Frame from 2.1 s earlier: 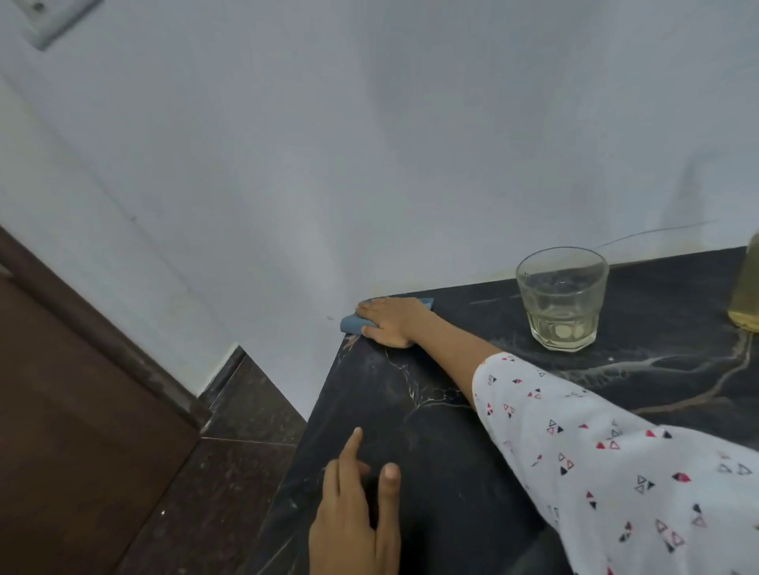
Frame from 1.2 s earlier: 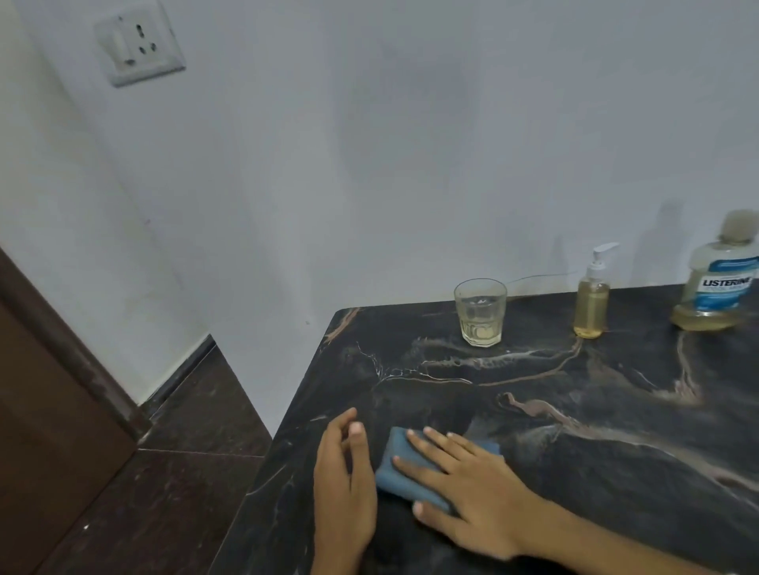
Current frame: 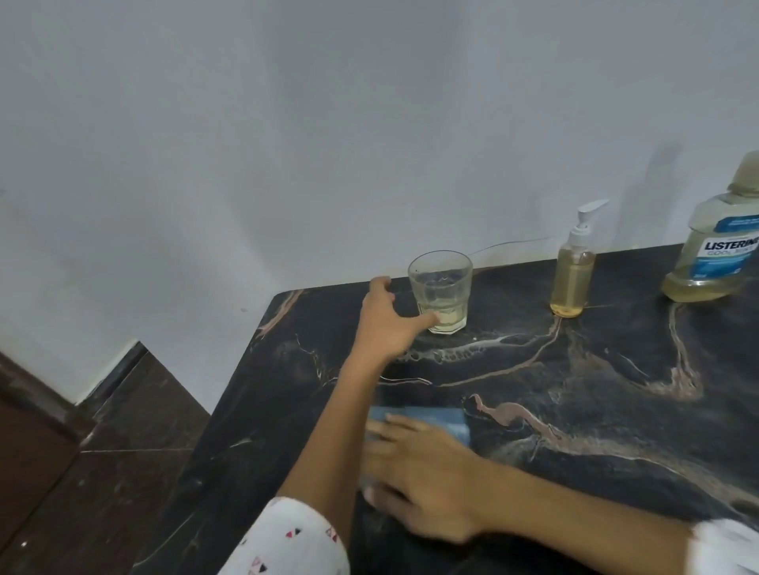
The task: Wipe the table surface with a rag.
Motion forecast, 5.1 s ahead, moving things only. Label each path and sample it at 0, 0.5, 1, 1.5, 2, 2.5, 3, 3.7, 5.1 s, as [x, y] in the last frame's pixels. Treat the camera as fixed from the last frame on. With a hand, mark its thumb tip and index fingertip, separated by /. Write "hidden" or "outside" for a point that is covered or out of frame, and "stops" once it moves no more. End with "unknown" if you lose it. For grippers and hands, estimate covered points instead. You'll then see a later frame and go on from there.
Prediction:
blue rag: [417, 428] [438, 394] [407, 301] [454, 304] outside [491, 378] [620, 389] [643, 396] [615, 341]
clear drinking glass: [441, 292] [438, 278] [371, 237] [353, 265] [356, 268] [415, 285] [461, 284] [480, 286] [483, 287]
small pump bottle: [573, 270] [573, 270] [573, 270] [573, 270] [573, 270] [573, 270] [573, 270] [573, 270] [588, 179]
left hand: [440, 314]/[391, 277] [468, 264]/[410, 246] [403, 223]/[337, 199] [390, 244]/[312, 218] [396, 248]/[315, 224] [456, 271]/[381, 251] [501, 270]/[429, 254] [522, 279]/[443, 255] [631, 166]/[582, 173]
right hand: [362, 481]/[334, 446] [383, 407]/[363, 372] [404, 288]/[418, 270] [434, 312]/[441, 280] outside [475, 388]/[462, 342] [599, 388]/[599, 333] [609, 433]/[563, 394] [593, 371]/[560, 337]

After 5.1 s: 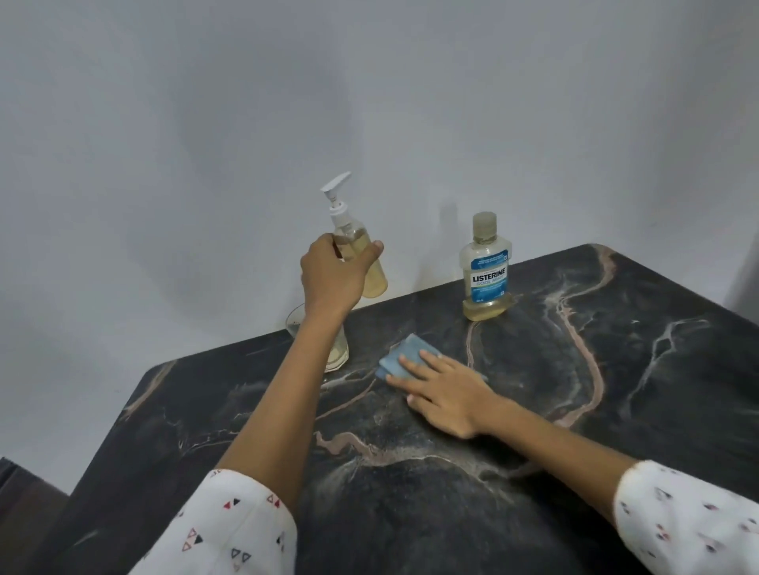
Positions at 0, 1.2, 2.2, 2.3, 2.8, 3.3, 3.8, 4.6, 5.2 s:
blue rag: [421, 364] [606, 431] [603, 324] [585, 303] [465, 301] [595, 348] [539, 279] [684, 330] [531, 391]
small pump bottle: [357, 249] [403, 301] [412, 307] stops
Listerine bottle: [486, 273] [486, 273] [486, 273] [486, 273] [478, 214] [473, 255] [496, 276] [499, 274] [505, 274]
left hand: [379, 238]/[357, 242] [423, 293]/[404, 292] [506, 315]/[468, 286] [514, 300]/[456, 266] [495, 230]/[468, 210] [491, 268]/[466, 249] [514, 290]/[490, 268] [513, 301]/[491, 277] [500, 356]/[468, 338]
right hand: [405, 392]/[385, 368] [585, 445]/[576, 425] [571, 340]/[569, 308] [553, 315]/[554, 291] [456, 309]/[443, 295] [589, 364]/[571, 325] [528, 284]/[523, 263] [656, 334]/[662, 301] [493, 423]/[477, 379]

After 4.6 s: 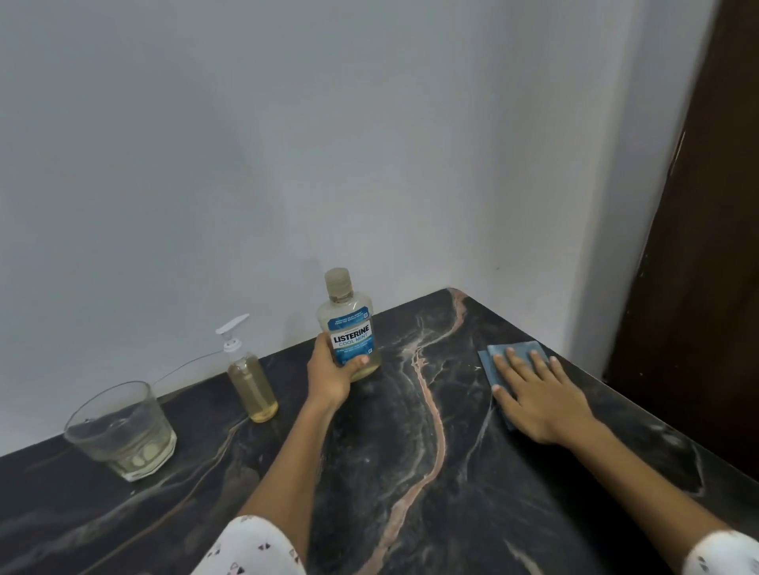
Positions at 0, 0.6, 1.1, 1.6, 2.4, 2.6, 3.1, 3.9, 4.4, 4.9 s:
blue rag: [516, 373] [374, 467] [491, 363] [279, 494] [605, 491] [492, 542] outside outside [310, 561] [300, 573]
left hand: [366, 358]/[345, 333] [335, 434]/[305, 413] outside outside outside outside outside outside outside outside
right hand: [493, 380]/[498, 346] [325, 522]/[316, 462] [452, 384]/[473, 352] [253, 568]/[258, 495] [536, 520]/[573, 455] outside/[456, 507] outside outside outside/[258, 542] outside/[261, 554]

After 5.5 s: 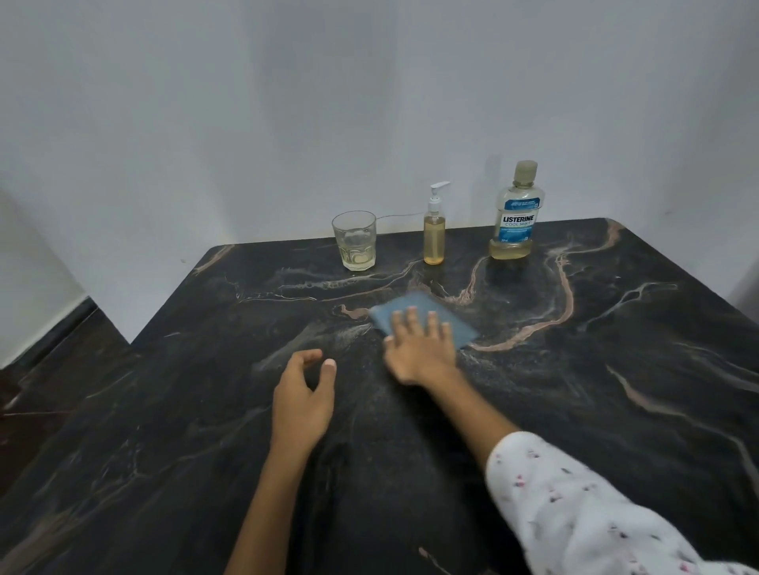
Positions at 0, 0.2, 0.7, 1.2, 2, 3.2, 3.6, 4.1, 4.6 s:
blue rag: [422, 321] [344, 367] [546, 336] [389, 384] [701, 435] [703, 418] [656, 442] [425, 389] [417, 396]
left hand: [328, 357]/[324, 349] [310, 365]/[302, 355] [335, 364]/[331, 355] [336, 362]/[332, 353] [338, 365]/[336, 357] [345, 375]/[342, 367] [378, 389]/[372, 376] [403, 442]/[387, 375] [403, 417]/[398, 377]
right hand: [388, 334]/[397, 306] [313, 401]/[308, 363] [520, 352]/[538, 318] [344, 426]/[352, 365] [615, 420]/[650, 380] [647, 439]/[661, 385] [578, 429]/[615, 388] [380, 400]/[390, 363] [430, 405]/[432, 360]

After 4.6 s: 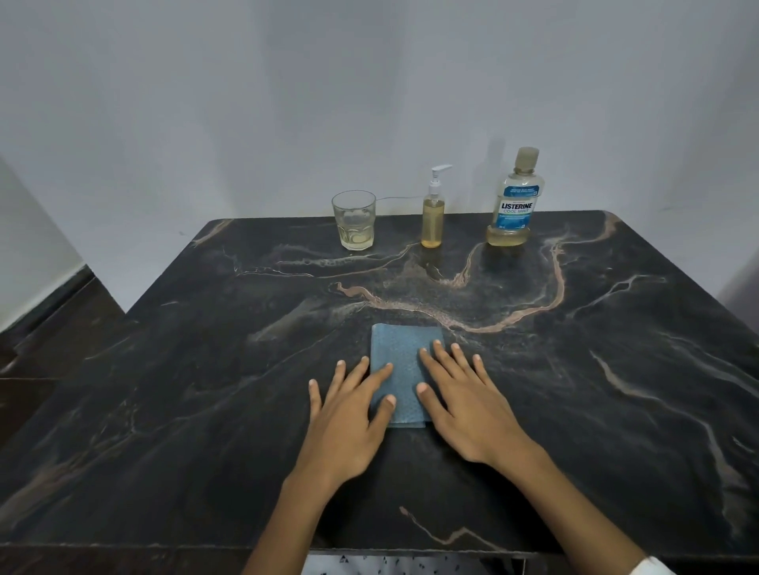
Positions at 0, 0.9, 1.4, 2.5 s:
blue rag: [407, 372] [391, 374] [388, 365] [271, 243]
left hand: [392, 390]/[390, 352] [371, 370]/[355, 358] [368, 371]/[353, 368] [250, 242]/[256, 231]
right hand: [418, 380]/[423, 338] [397, 371]/[429, 336] [386, 369]/[410, 344] [273, 240]/[287, 224]

